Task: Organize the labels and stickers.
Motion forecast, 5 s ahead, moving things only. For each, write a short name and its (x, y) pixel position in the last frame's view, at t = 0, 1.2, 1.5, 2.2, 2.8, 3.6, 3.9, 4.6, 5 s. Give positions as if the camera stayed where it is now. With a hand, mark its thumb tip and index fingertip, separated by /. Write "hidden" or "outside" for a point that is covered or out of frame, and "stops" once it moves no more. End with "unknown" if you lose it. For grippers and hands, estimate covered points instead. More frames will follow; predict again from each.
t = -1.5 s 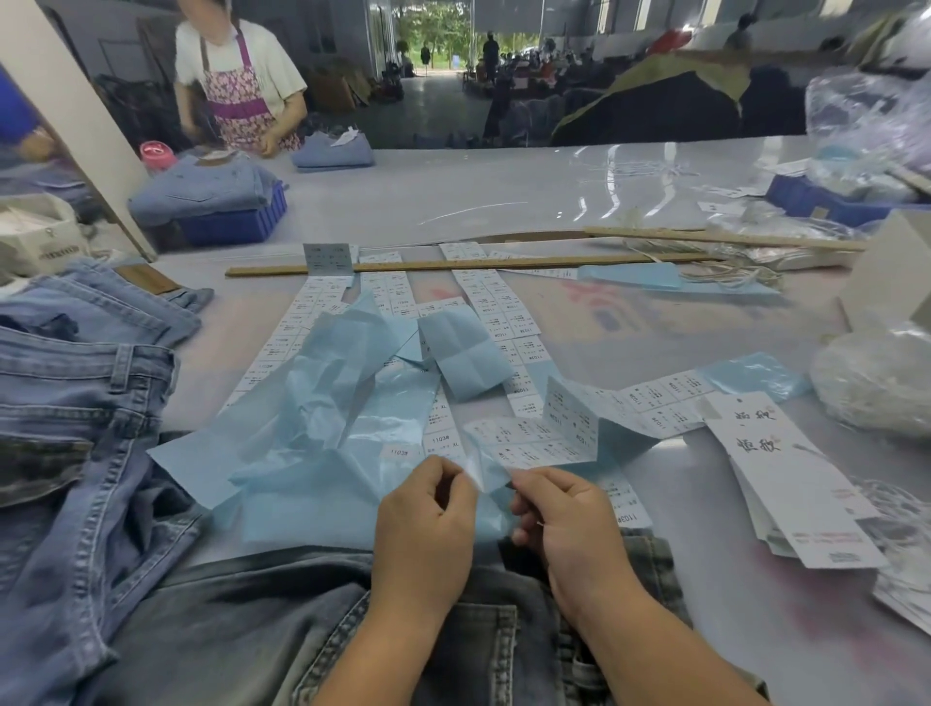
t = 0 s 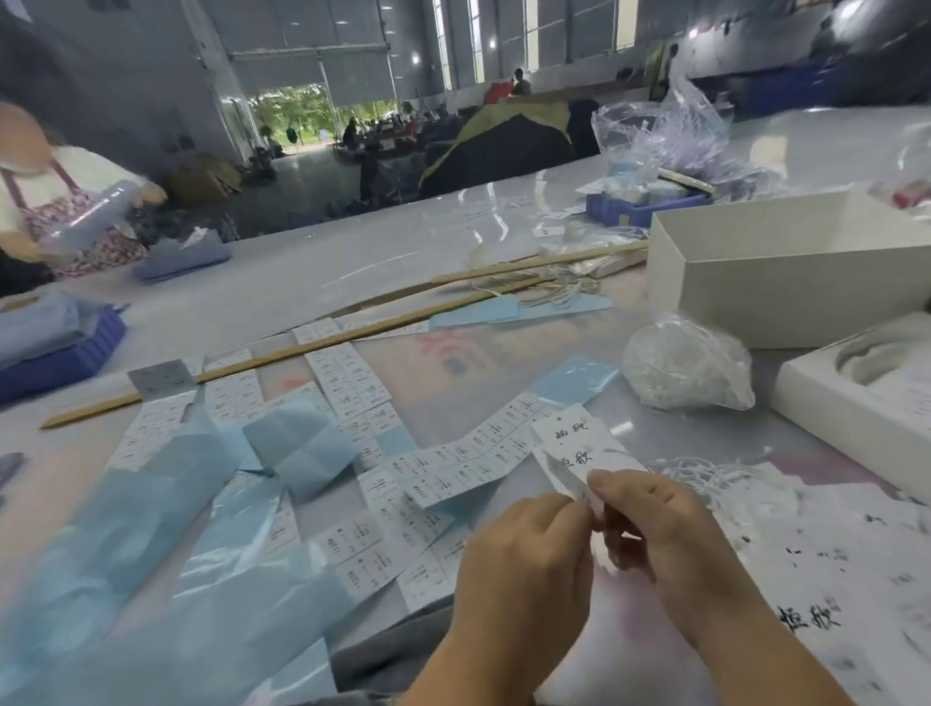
small white size sticker: (594, 504) (591, 456) (597, 466) (614, 467) (608, 477) (607, 482) (607, 482) (602, 478) (599, 479)
white hang tag with black calligraphy: (585, 451) (585, 451) (585, 451) (592, 474) (599, 474) (597, 475) (597, 476) (591, 469) (597, 476)
left hand: (577, 528)/(589, 534) (581, 461)/(592, 489) (581, 474)/(591, 496) (591, 482)/(560, 478) (588, 484)/(573, 502) (585, 484)/(575, 503) (585, 484)/(575, 503) (589, 486)/(574, 498) (573, 483)/(577, 494)
right hand: (587, 479)/(606, 525) (612, 479)/(616, 454) (625, 474)/(617, 456) (649, 469)/(636, 454) (641, 476)/(625, 463) (637, 482)/(621, 468) (634, 490)/(622, 472) (616, 500)/(611, 490) (618, 495)/(633, 477)

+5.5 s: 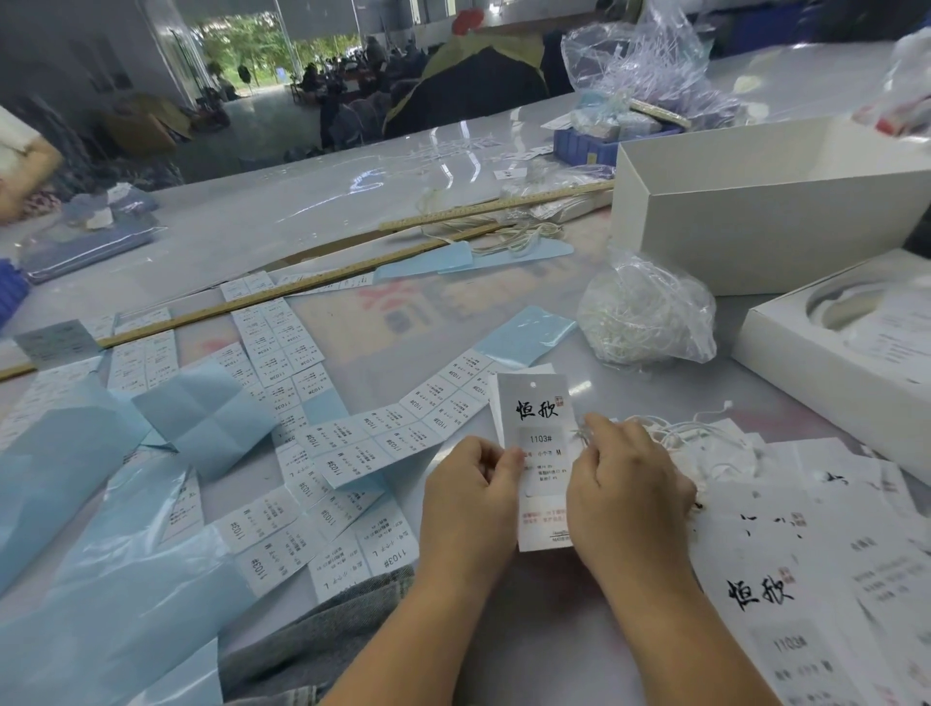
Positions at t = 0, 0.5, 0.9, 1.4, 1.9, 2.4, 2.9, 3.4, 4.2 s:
left hand: (516, 445)/(515, 471) (508, 445)/(515, 471) (491, 444)/(510, 471) (515, 443)/(514, 472) (509, 440)/(514, 467) (504, 444)/(507, 479) (502, 442)/(492, 470) (511, 446)/(501, 472) (493, 438)/(495, 456)
right hand: (594, 449)/(581, 418) (590, 449)/(579, 447) (576, 440)/(571, 442) (578, 432)/(570, 436) (589, 423)/(582, 425) (585, 427)/(575, 427) (567, 448)/(560, 425) (573, 439)/(573, 417) (590, 438)/(578, 420)

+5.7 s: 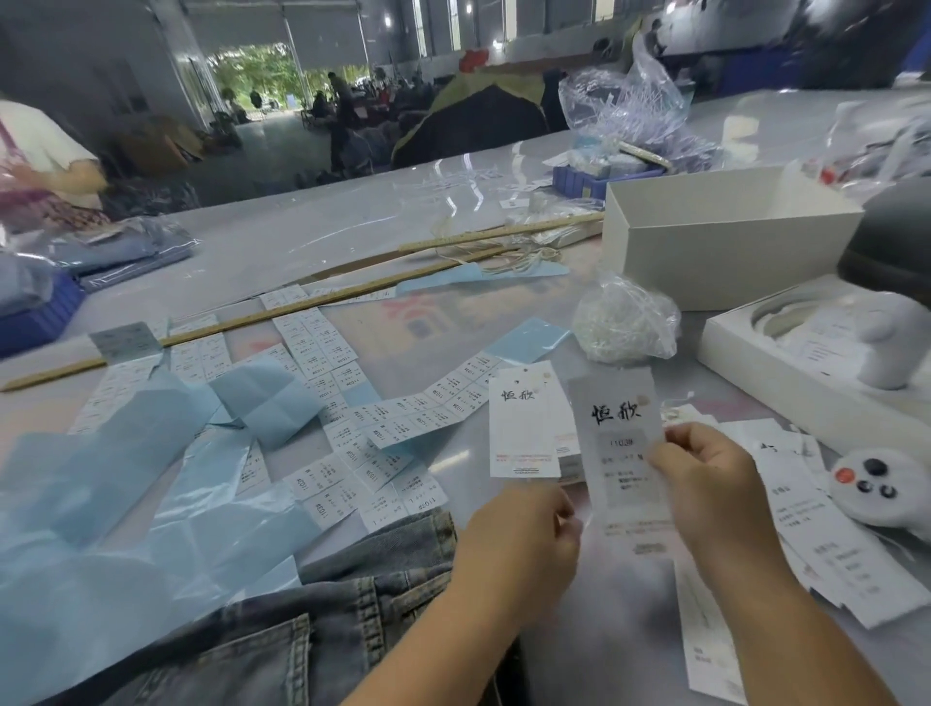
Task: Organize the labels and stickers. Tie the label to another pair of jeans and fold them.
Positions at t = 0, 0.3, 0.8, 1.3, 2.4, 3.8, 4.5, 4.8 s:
small white size sticker: (627, 464) (651, 495) (630, 555) (447, 689) outside outside outside outside
white hang tag with black calligraphy: (626, 461) (651, 495) (630, 558) (443, 681) outside outside outside outside
thin white tag string: hidden hidden hidden hidden hidden hidden (409, 621) (393, 659)
dark green-washed jeans: (298, 640) (298, 640) (298, 640) (298, 640) (248, 699) outside hidden hidden
left hand: (570, 510)/(572, 512) (570, 516)/(576, 506) (569, 496)/(566, 505) (456, 676)/(443, 635) outside/(494, 682) (357, 657)/(342, 660) (314, 644)/(315, 660) (345, 644)/(343, 671)
right hand: (652, 443)/(639, 452) (669, 468)/(662, 483) (635, 526)/(613, 515) (455, 653)/(481, 668) (499, 645)/(480, 678) (403, 666)/(405, 663) (388, 650)/(408, 667) (394, 651)/(404, 684)

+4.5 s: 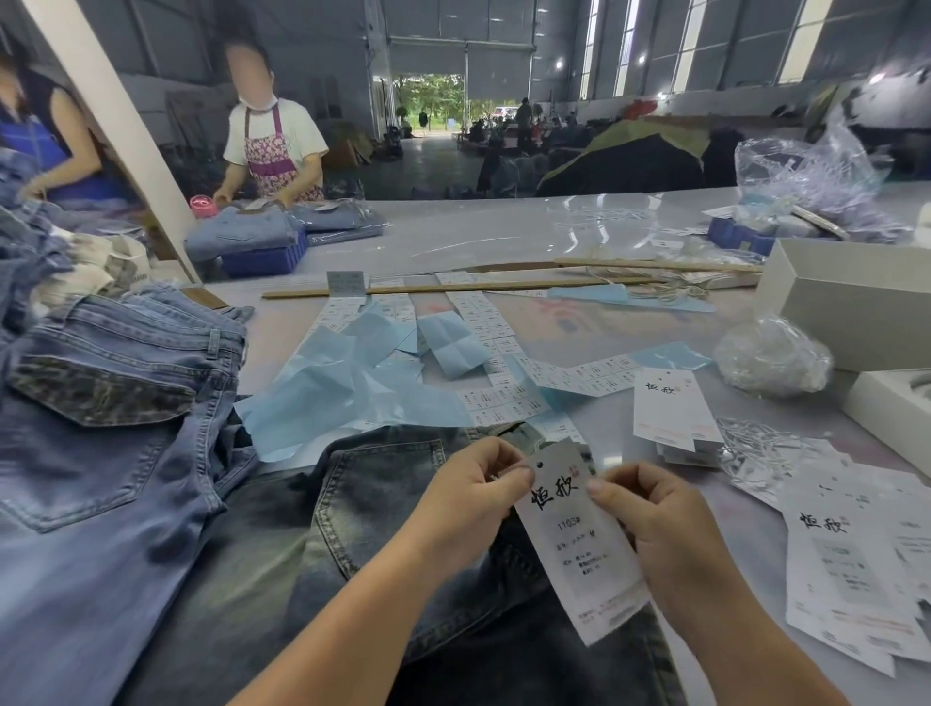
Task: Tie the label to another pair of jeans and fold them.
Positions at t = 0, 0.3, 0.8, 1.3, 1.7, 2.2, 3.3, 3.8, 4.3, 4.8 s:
small white size sticker: (579, 547) (597, 561) (600, 575) (599, 587) (606, 599) hidden hidden (648, 663) (661, 683) (628, 673)
white hang tag with black calligraphy: (577, 544) (597, 561) (600, 583) (601, 593) (606, 603) (610, 620) (614, 625) (647, 659) (655, 675) (618, 661)
thin white tag string: (599, 472) (610, 467) (595, 499) (633, 514) (586, 495) (588, 501) (582, 511) (592, 527) (593, 540) hidden
dark green-washed jeans: (371, 539) (371, 539) (371, 539) (371, 539) (371, 539) (371, 539) (371, 539) (380, 590) stops
left hand: (533, 467)/(528, 479) (550, 475)/(551, 487) (561, 488)/(579, 489) (569, 490)/(589, 492) (579, 499)/(597, 499) (583, 504)/(600, 500) (593, 518)/(589, 529) (581, 505)/(586, 522) (570, 528)/(586, 512) (538, 512)/(576, 501)
right hand: (582, 484)/(593, 499) (608, 466)/(618, 479) (612, 500)/(575, 488) (586, 499)/(576, 496) (593, 500)/(585, 490) (603, 506)/(592, 498) (592, 519)/(586, 515) (591, 536)/(597, 552) (597, 546)/(606, 573) (578, 526)/(583, 540)

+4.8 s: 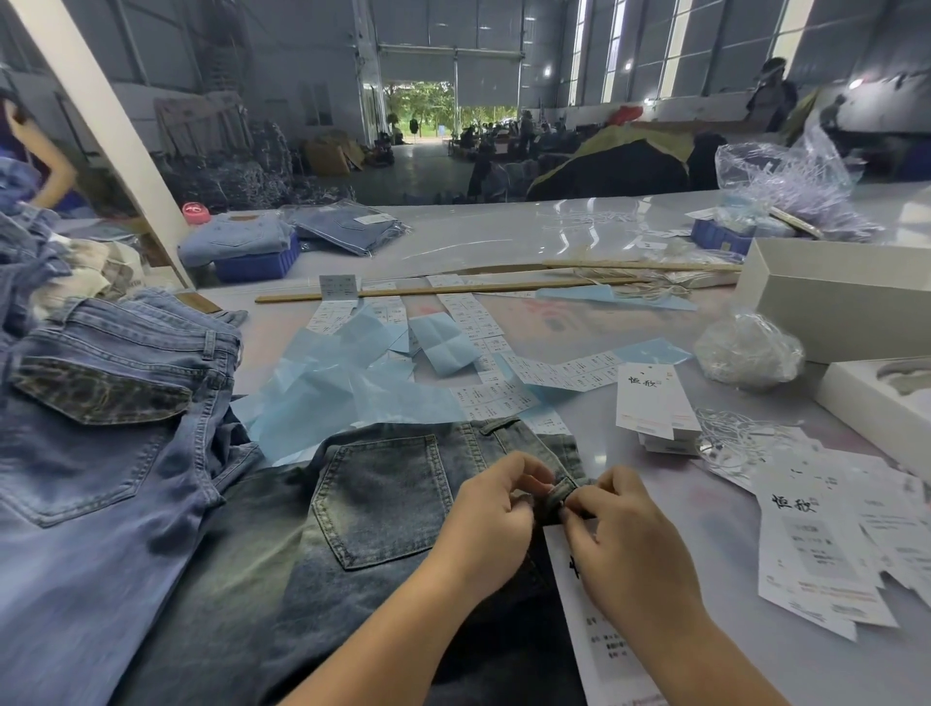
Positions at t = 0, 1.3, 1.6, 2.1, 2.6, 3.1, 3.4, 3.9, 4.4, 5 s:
small white size sticker: (607, 640) hidden hidden hidden (595, 650) (601, 648) (591, 641) (593, 651) (599, 641) (587, 621)
white hang tag with black calligraphy: (598, 630) (587, 631) (589, 636) (631, 605) (596, 638) (600, 641) (593, 637) (588, 645) (596, 637) (588, 621)
thin white tag string: hidden hidden hidden (558, 494) (575, 481) hidden hidden hidden (570, 510) (585, 490)
left hand: (523, 496)/(558, 484) (560, 519)/(572, 528) (559, 516)/(567, 526) (534, 461)/(537, 467) (552, 462)/(558, 472) (566, 494)/(570, 503) (560, 496)/(564, 505) (555, 499)/(556, 507) (560, 496)/(561, 506) (581, 493)/(588, 502)
right hand: (561, 508)/(566, 521) (567, 529)/(566, 539) (567, 527)/(566, 534) (587, 509)/(580, 517) (603, 555)/(580, 543) (602, 572)/(570, 565) (570, 560)/(559, 559) (556, 563)/(556, 553) (573, 520)/(569, 526) (589, 492)/(586, 484)

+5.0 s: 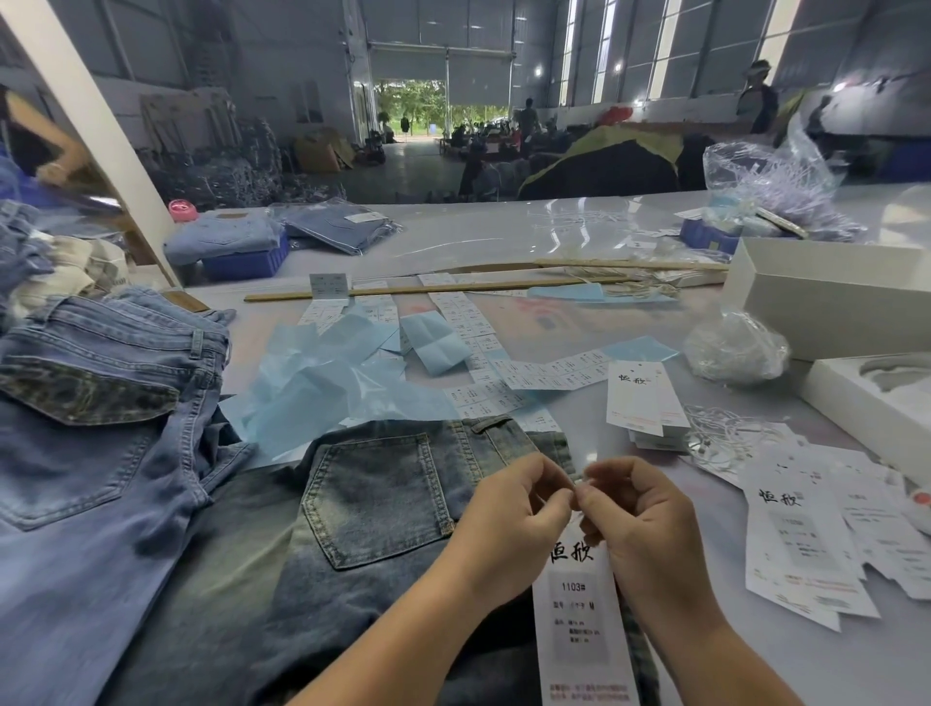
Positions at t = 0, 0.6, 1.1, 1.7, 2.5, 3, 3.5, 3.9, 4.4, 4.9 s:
thin white tag string: (576, 486) (574, 490) (570, 488) (567, 491) (562, 515) (520, 486) hidden hidden hidden hidden
blue jeans with camouflage pocket flap: (90, 469) (90, 469) (90, 469) (90, 469) (90, 469) (90, 469) (90, 469) (58, 502) (75, 501) (41, 501)
left hand: (572, 489)/(578, 498) (567, 490)/(570, 501) (562, 485)/(575, 486) (569, 488)/(569, 480) (565, 515)/(552, 497) (524, 490)/(510, 482) (207, 460)/(193, 454) (159, 546)/(118, 512) (122, 518)/(118, 511) (44, 492)/(64, 502)
right hand: (579, 488)/(576, 480) (578, 480)/(578, 482) (576, 490)/(574, 482) (567, 498)/(566, 494) (558, 510)/(555, 514) (519, 493)/(521, 488) (264, 517)/(254, 497) (128, 523)/(142, 493) (120, 492)/(158, 469) (113, 492)/(144, 446)

